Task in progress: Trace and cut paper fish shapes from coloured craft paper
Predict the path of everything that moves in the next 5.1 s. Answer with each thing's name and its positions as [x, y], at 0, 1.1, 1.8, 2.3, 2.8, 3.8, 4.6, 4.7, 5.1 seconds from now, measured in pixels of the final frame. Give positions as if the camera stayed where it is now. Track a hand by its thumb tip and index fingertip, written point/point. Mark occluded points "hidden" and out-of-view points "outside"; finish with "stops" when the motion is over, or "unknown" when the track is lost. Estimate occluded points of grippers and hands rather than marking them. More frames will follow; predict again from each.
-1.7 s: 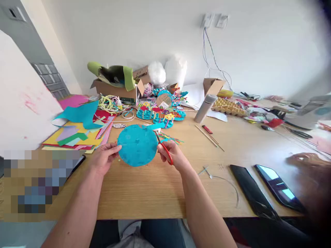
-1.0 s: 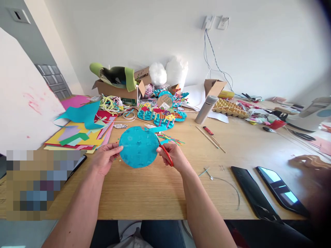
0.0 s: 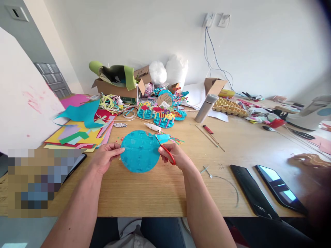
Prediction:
teal paper circle with wavy stripes: [140, 152] [140, 154] [141, 155] [140, 155] [133, 148] [142, 171] stops
red-handled scissors: [164, 148] [165, 150] [164, 151] [164, 151] [171, 143] [151, 157] [165, 158] [173, 171] [172, 187]
teal paper offcut: [163, 137] [163, 137] [163, 137] [163, 137] [163, 137] [163, 137] [129, 132] [129, 134] [132, 133]
left hand: [127, 149]/[122, 149] [126, 151]/[122, 151] [126, 152]/[122, 152] [126, 152]/[122, 153] [117, 157]/[113, 160] [133, 140]/[133, 143] [134, 136]/[131, 135] [133, 138]/[131, 137] [137, 142]/[136, 139]
right hand: [156, 149]/[164, 157] [157, 151]/[166, 159] [156, 152]/[166, 160] [157, 153]/[165, 159] [163, 142]/[168, 148] [148, 156]/[153, 158] [162, 159]/[170, 162] [170, 170]/[177, 171] [178, 183]/[180, 187]

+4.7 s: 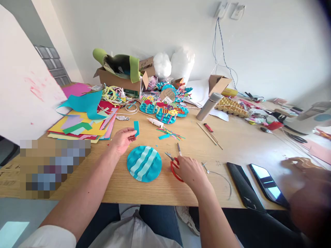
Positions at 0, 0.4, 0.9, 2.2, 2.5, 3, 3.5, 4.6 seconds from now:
red-handled scissors: [175, 165] [173, 180] [173, 174] [173, 174] [173, 174] [175, 176] [161, 146] [151, 148]
teal paper offcut: [137, 128] [140, 129] [147, 134] [158, 131] [189, 141] stops
small teal paper strip: [164, 136] [164, 136] [164, 136] [158, 135] [190, 143] hidden hidden hidden
left hand: [138, 132]/[136, 131] [142, 136]/[140, 133] [148, 141]/[147, 139] [146, 137]/[146, 135] [147, 136]/[146, 135] [148, 138]/[146, 136] [158, 145]/[159, 144] [157, 149]/[156, 154]
right hand: [171, 164]/[177, 166] [178, 176]/[179, 180] [163, 129]/[162, 129] [157, 130]/[161, 128] [191, 139]/[194, 138] [178, 184]/[179, 184] [162, 152]/[163, 155] [152, 138]/[154, 143]

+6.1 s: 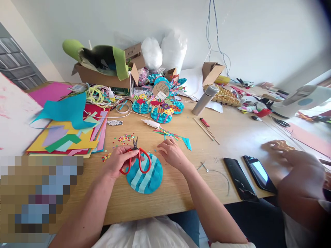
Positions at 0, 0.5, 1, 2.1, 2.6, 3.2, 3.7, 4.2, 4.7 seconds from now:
red-handled scissors: [136, 156] [133, 153] [136, 155] [144, 162] [144, 162] [146, 163] [145, 166] [148, 170] [151, 180]
white pen: [180, 158] [180, 158] [180, 158] [180, 158] [180, 158] [180, 152] [173, 126] [176, 130] [176, 130]
left hand: [140, 151]/[141, 157] [137, 147]/[139, 153] [139, 149]/[139, 153] [149, 157]/[147, 161] [148, 158]/[147, 161] [150, 159]/[148, 163] [152, 162]/[150, 169] [155, 167]/[151, 172] [158, 176]/[155, 180]
right hand: [160, 150]/[158, 149] [166, 152]/[159, 154] [169, 166]/[165, 166] [186, 177]/[186, 182] [166, 159]/[166, 161] [184, 159]/[184, 163] [162, 139]/[164, 135] [161, 145]/[161, 149] [150, 166]/[155, 167]

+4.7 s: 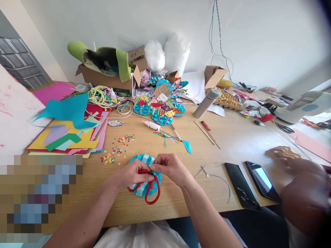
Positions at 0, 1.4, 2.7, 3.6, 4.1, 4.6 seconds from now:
teal paper circle with wavy stripes: [144, 176] [144, 176] [146, 177] [174, 166] [149, 165] [149, 165]
red-handled scissors: [149, 183] [129, 163] [121, 171] [123, 164] [116, 174] [119, 178]
left hand: [157, 179]/[154, 183] [133, 157]/[132, 162] [125, 162]/[127, 160] [123, 156]/[129, 152] [117, 167]/[122, 163] [121, 171]/[124, 170]
right hand: [149, 169]/[154, 169] [173, 174]/[163, 169] [167, 175]/[164, 178] [189, 154]/[188, 153] [160, 148]/[157, 145] [185, 177]/[176, 175]

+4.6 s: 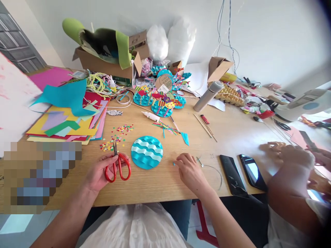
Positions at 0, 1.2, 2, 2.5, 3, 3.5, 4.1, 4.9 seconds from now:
red-handled scissors: [117, 163] [127, 136] [132, 142] stops
left hand: [119, 157]/[122, 155] [129, 131]/[131, 131] [133, 136]/[132, 134] [133, 136]/[133, 135] [133, 135]/[135, 135] [133, 137]/[131, 135] [133, 135]/[134, 136] [132, 134]/[132, 134]
right hand: [181, 165]/[172, 163] [176, 149]/[172, 150] [167, 116]/[171, 116] [163, 114]/[167, 114] [160, 111]/[165, 112] [168, 111]/[168, 109] [143, 110]/[146, 112] [137, 100]/[135, 101]

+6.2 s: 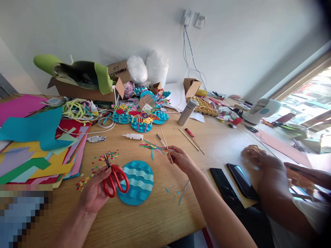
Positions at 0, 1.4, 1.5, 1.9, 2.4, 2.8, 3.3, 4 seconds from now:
red-handled scissors: [114, 176] [102, 176] [101, 175] [102, 176] [102, 176] [101, 166] [116, 175] [175, 141]
short wooden stick: [167, 146] [100, 119] [100, 120] [98, 119] hidden hidden hidden hidden
left hand: [112, 170]/[114, 167] [99, 167]/[104, 169] [98, 166]/[104, 168] [99, 166]/[106, 167] [100, 166]/[105, 168] [99, 160]/[101, 160] [119, 168]/[117, 169] [111, 161]/[107, 153]
right hand: [167, 149]/[165, 150] [92, 121]/[96, 121] [94, 122]/[99, 122] [97, 129]/[100, 125] [97, 128]/[99, 125] [102, 128]/[104, 133] [119, 174]/[125, 169] [177, 142]/[178, 141]

